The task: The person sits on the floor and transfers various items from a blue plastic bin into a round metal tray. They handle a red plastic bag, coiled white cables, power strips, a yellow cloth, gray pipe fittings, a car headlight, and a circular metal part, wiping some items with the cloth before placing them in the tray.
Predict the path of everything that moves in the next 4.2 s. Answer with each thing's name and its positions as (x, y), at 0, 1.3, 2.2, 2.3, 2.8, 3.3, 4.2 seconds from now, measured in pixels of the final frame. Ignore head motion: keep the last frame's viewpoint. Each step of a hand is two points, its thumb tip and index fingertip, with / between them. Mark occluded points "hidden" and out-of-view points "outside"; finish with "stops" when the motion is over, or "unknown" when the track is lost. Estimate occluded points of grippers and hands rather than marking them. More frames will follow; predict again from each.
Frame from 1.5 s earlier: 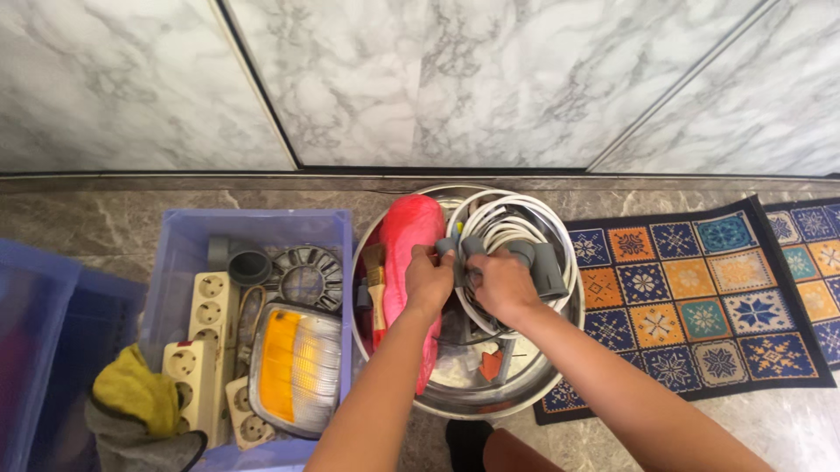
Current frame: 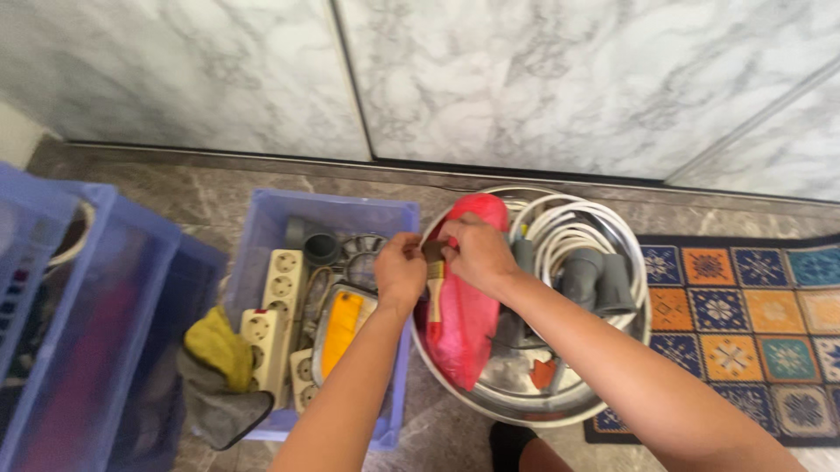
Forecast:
yellow and gray cloth: (220, 378) (220, 378) (305, 277) (308, 243) (395, 257) (379, 261) (392, 250)
large gray pipe elbow: (312, 241) (232, 237) (158, 263) (188, 255) (273, 254) (272, 250) (325, 283)
left hand: (413, 250)/(417, 239) (194, 226)/(246, 225) (112, 241)/(158, 239) (148, 226)/(195, 228) (275, 250)/(260, 253) (270, 247)/(257, 242) (350, 345)/(299, 251)
right hand: (448, 253)/(440, 240) (288, 239)/(255, 227) (316, 256)/(325, 236) (315, 215)/(332, 192) (334, 348)/(326, 302) (315, 357)/(288, 285) (327, 325)/(316, 305)

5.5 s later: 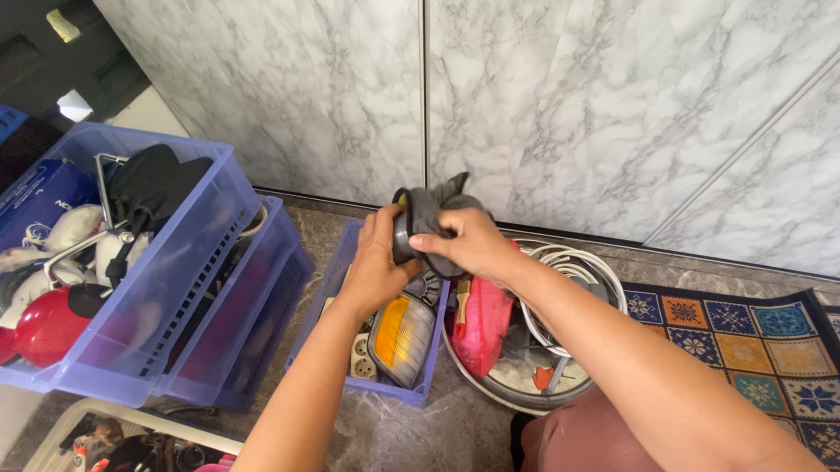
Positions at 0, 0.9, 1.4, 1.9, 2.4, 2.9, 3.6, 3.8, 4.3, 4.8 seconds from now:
yellow and gray cloth: (440, 216) (441, 220) (437, 245) (460, 263) (444, 234) (459, 259) (552, 279) (556, 283) (537, 290) (556, 289)
large gray pipe elbow: (403, 236) (409, 259) (417, 257) (427, 235) (417, 227) (434, 232) (468, 263) (472, 293) (477, 319) (471, 312)
left hand: (422, 267)/(400, 208) (421, 247)/(422, 245) (397, 212)/(410, 207) (398, 201)/(432, 202) (398, 199)/(434, 203) (416, 208)/(425, 217) (466, 230)/(440, 246) (473, 261)/(458, 276) (474, 297)/(455, 308) (478, 300)/(456, 290)
right hand: (418, 240)/(424, 247) (465, 226)/(456, 221) (426, 219)/(427, 208) (453, 223)/(448, 199) (437, 220)/(441, 198) (454, 201)/(452, 195) (529, 237)/(527, 219) (540, 246)/(539, 233) (527, 260)/(527, 253) (550, 255)/(549, 248)

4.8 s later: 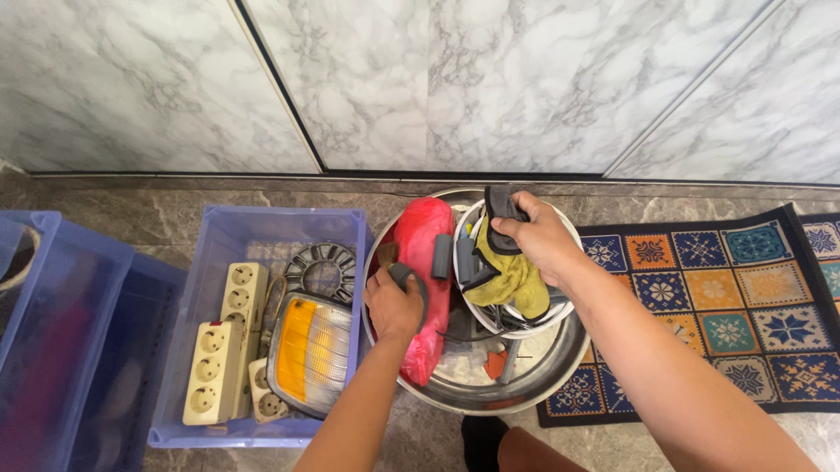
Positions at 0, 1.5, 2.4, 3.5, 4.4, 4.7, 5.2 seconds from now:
yellow and gray cloth: (505, 266) (506, 328) (448, 319) (480, 294) (523, 273) (515, 288) (514, 274)
large gray pipe elbow: (411, 288) (395, 340) stops
short gray pipe connector: (442, 257) (430, 295) (344, 254) (441, 321) (417, 291) (423, 315) (431, 323)
left hand: (413, 279)/(385, 269) (441, 272)/(435, 218) (383, 198)/(365, 193) (425, 199)/(445, 204) (401, 211)/(387, 222) (425, 276)/(403, 271) (432, 288)/(407, 275)
right hand: (493, 222)/(491, 209) (477, 256)/(449, 232) (430, 249)/(432, 195) (463, 186)/(443, 196) (481, 224)/(483, 198) (479, 246)/(480, 231) (498, 229)/(499, 217)

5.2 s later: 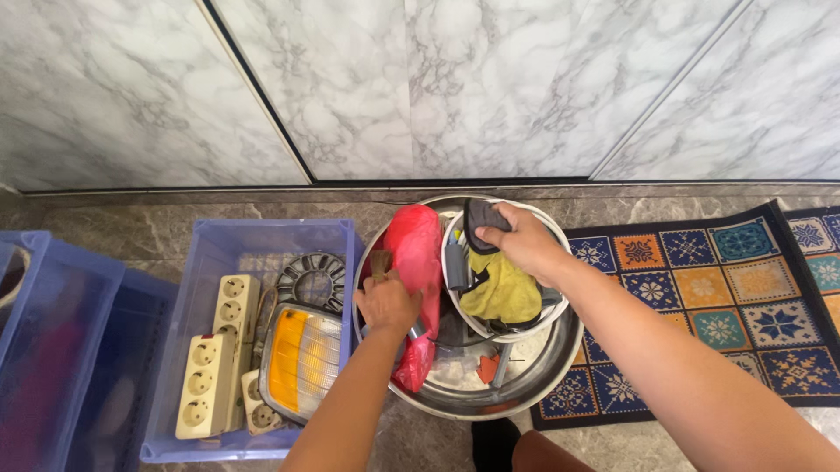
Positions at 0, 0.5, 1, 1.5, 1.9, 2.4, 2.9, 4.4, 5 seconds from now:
yellow and gray cloth: (496, 275) (503, 271) (495, 265) (492, 244) (484, 242) (496, 252) (441, 219) (573, 282) (563, 240)
short gray pipe connector: (455, 266) (448, 256) (477, 244) (477, 221) (440, 212) (462, 248) hidden (421, 288) (421, 288)
gray pipe elbow: hidden hidden hidden hidden hidden hidden hidden (508, 262) (496, 224)
left hand: (421, 292)/(396, 280) (458, 268)/(433, 267) (486, 238)/(486, 228) (460, 208)/(483, 200) (429, 187)/(449, 190) (444, 196)/(470, 245) (418, 211)/(442, 216) (515, 271)/(481, 253) (507, 244)/(480, 212)
right hand: (479, 232)/(480, 220) (499, 222)/(498, 217) (483, 190)/(482, 183) (479, 161)/(480, 165) (465, 202)/(458, 193) (466, 185)/(456, 192) (439, 231)/(446, 199) (561, 243)/(563, 227) (545, 214)/(533, 193)

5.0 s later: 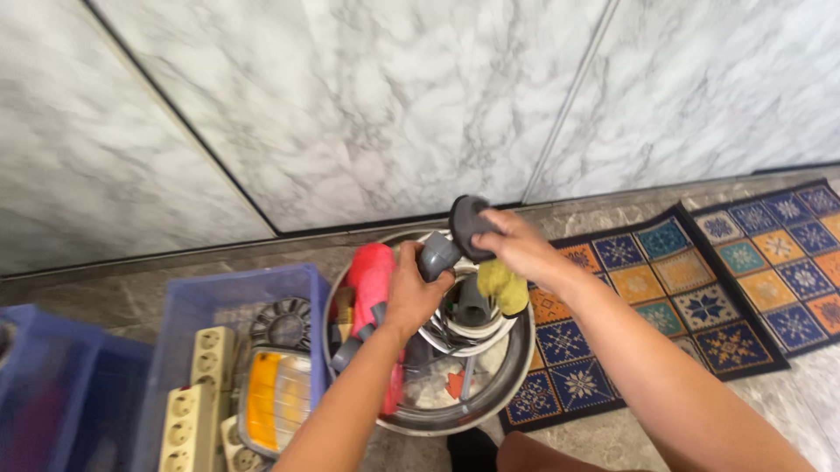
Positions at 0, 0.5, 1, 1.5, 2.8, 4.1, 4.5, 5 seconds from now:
yellow and gray cloth: (492, 262) (407, 369) (418, 405) (410, 348) (360, 267) (399, 363) (392, 267) (433, 294)
gray pipe elbow: (437, 256) (360, 293) (342, 345) (311, 305) (301, 256) (289, 270) (292, 266) (354, 295)
left hand: (449, 272)/(424, 247) (352, 312)/(346, 252) (337, 365)/(337, 304) (340, 317)/(336, 275) (293, 237)/(324, 235) (272, 239)/(303, 251) (288, 240)/(304, 255) (355, 291)/(339, 296)
right hand: (473, 242)/(464, 227) (380, 298)/(361, 285) (368, 366)/(349, 338) (328, 303)/(333, 260) (365, 326)/(349, 283) (350, 345)/(319, 310) (396, 269)/(371, 236) (415, 280)/(410, 239)

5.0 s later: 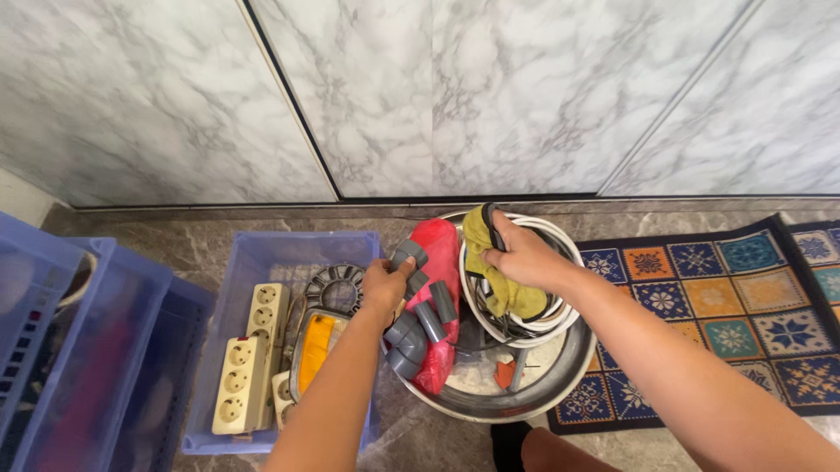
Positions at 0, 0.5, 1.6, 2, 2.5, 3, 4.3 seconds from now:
yellow and gray cloth: (499, 273) (491, 281) (529, 272) (538, 252) (472, 231) (499, 330) (470, 266)
wide gray pipe coupling: (528, 298) (528, 298) (528, 298) (497, 240) (417, 218) (411, 227) (427, 270)
left hand: (411, 260)/(391, 263) (406, 273)/(396, 272) (477, 275)/(476, 267) (475, 216)/(492, 228) (405, 179)/(395, 198) (398, 191)/(373, 192) (453, 282)/(412, 211)
right hand: (483, 255)/(481, 213) (479, 263)/(481, 230) (532, 300)/(533, 271) (519, 242)/(525, 202) (493, 283)/(463, 244) (453, 279)/(444, 263) (448, 221)/(455, 215)

